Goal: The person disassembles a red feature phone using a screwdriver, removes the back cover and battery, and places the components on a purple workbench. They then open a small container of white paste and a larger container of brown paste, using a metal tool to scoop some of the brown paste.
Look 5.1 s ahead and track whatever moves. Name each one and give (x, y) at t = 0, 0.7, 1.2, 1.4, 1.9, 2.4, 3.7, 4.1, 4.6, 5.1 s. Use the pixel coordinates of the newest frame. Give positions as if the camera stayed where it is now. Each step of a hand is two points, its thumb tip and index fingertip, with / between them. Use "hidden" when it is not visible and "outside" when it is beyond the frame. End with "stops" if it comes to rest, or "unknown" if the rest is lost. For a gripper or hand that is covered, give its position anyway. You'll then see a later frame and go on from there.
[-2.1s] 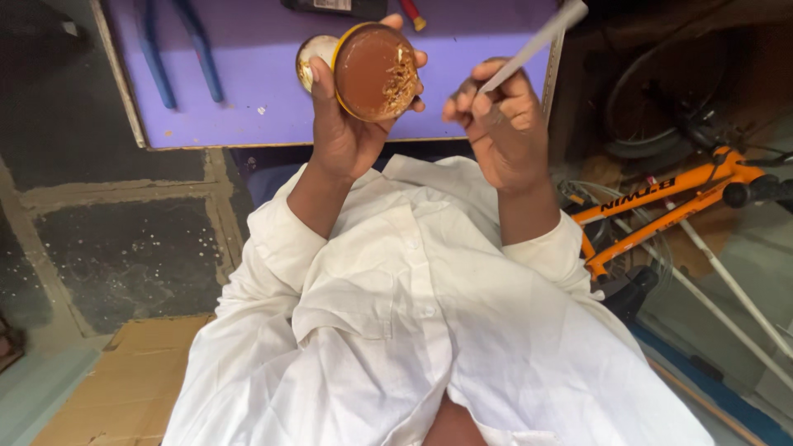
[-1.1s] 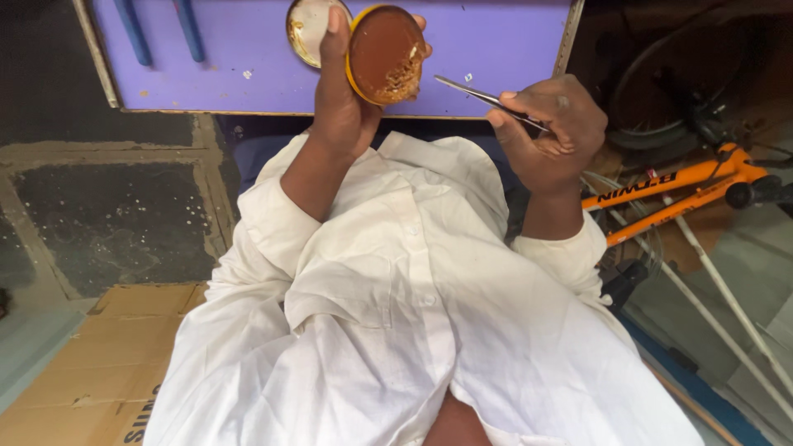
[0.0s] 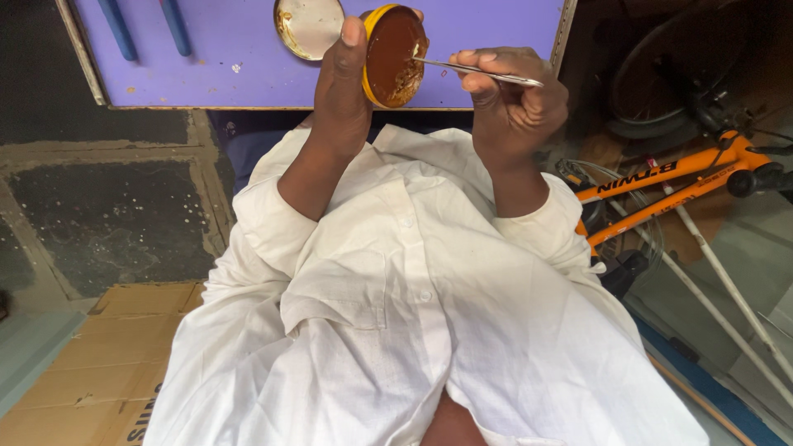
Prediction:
yellow tin of brown paste: (394, 57) (394, 53) (393, 53) (393, 53) (391, 50) (350, 44) (352, 46) (351, 46) (356, 45) (360, 42)
metal tweezers: (478, 71) (473, 71) (469, 76) (468, 78) (468, 76) (549, 4) hidden hidden outside outside
left hand: (344, 26)/(410, 20) (341, 31)/(405, 15) (343, 36)/(401, 18) (344, 34)/(395, 23) (354, 32)/(396, 17) (296, 25)/(351, 10) (299, 31)/(351, 14) (299, 32)/(352, 15) (301, 26)/(357, 6) (295, 23)/(373, 5)
right hand: (468, 84)/(483, 62) (471, 76)/(486, 59) (467, 79)/(480, 63) (467, 83)/(479, 67) (469, 73)/(473, 63) (543, 17)/(554, 6) outside outside outside (543, 6)/(541, 7)

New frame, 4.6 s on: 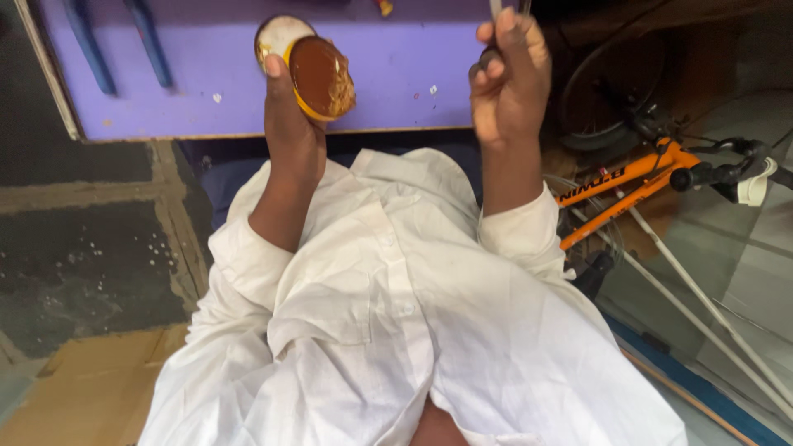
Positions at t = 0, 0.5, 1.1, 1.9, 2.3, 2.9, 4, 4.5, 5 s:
yellow tin of brown paste: (320, 78) (323, 75) (320, 78) (321, 77) (323, 80) (323, 82) (311, 83) (193, 93) (278, 85)
round metal lid with white inside: (284, 41) (284, 41) (284, 41) (284, 41) (284, 41) (284, 41) (284, 41) (284, 41) (355, 55)
metal tweezers: (497, 15) (474, 19) (493, 8) (498, 32) (493, 7) hidden hidden hidden hidden
left hand: (266, 62)/(318, 43) (260, 60)/(333, 41) (255, 65)/(330, 43) (256, 65)/(329, 43) (260, 70)/(331, 47) (259, 68)/(332, 48) (239, 75)/(320, 45) (115, 111)/(196, 51) (215, 83)/(276, 49)
right hand: (510, 19)/(502, 26) (487, 38)/(486, 38) (482, 22)/(499, 18) outside/(487, 2) (496, 14)/(497, 12) outside/(477, 5) unknown

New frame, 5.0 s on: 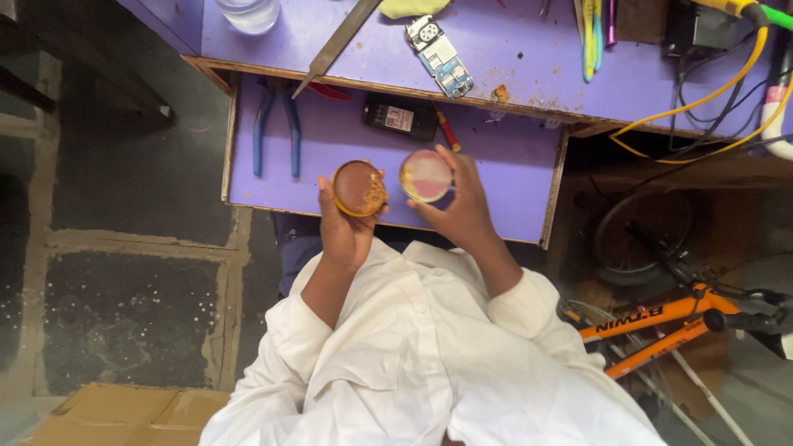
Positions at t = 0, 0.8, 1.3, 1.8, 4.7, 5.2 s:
yellow tin of brown paste: (359, 188) (438, 185) (443, 191) (443, 193) hidden hidden
round metal lid with white inside: (426, 176) (463, 195) (466, 200) (462, 201) hidden hidden
yellow-handled soldering iron: hidden hidden hidden hidden (635, 216) (585, 223)
left hand: (317, 181)/(364, 165) (428, 197)/(438, 151) (437, 209)/(444, 156) (439, 217)/(442, 156) unknown
right hand: (410, 205)/(441, 148) (436, 230)/(454, 166) (441, 235)/(453, 172) (436, 237)/(450, 172) (677, 237)/(658, 229) (606, 239)/(592, 230)

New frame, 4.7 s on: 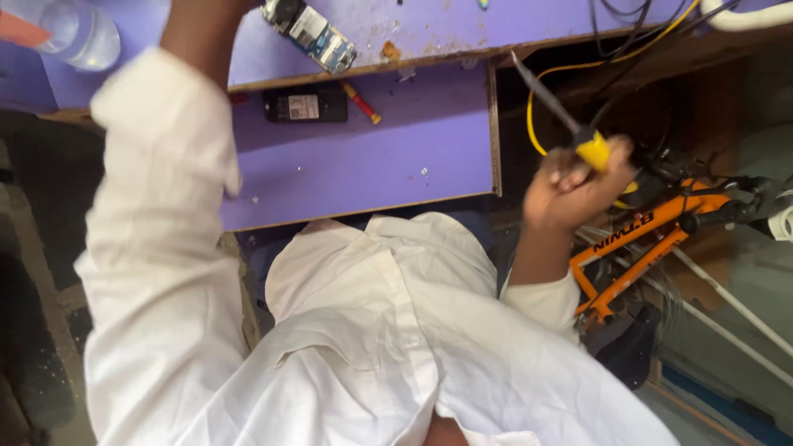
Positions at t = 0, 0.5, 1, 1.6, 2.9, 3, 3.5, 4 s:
yellow-handled soldering iron: (582, 138) (533, 159) (513, 139) (475, 129) (383, 195) (400, 197) (391, 188) (412, 169)
gold ball-shaped soldering tip cleaner: hidden hidden (245, 63) (341, 162) (344, 159) (344, 157) (341, 150) (352, 148)
right hand: (628, 150)/(608, 146) (559, 169)/(541, 165) (531, 145)/(524, 127) (468, 134)/(485, 118) (390, 197)/(376, 180) (394, 198)/(382, 185) (402, 195)/(385, 179) (413, 177)/(409, 167)

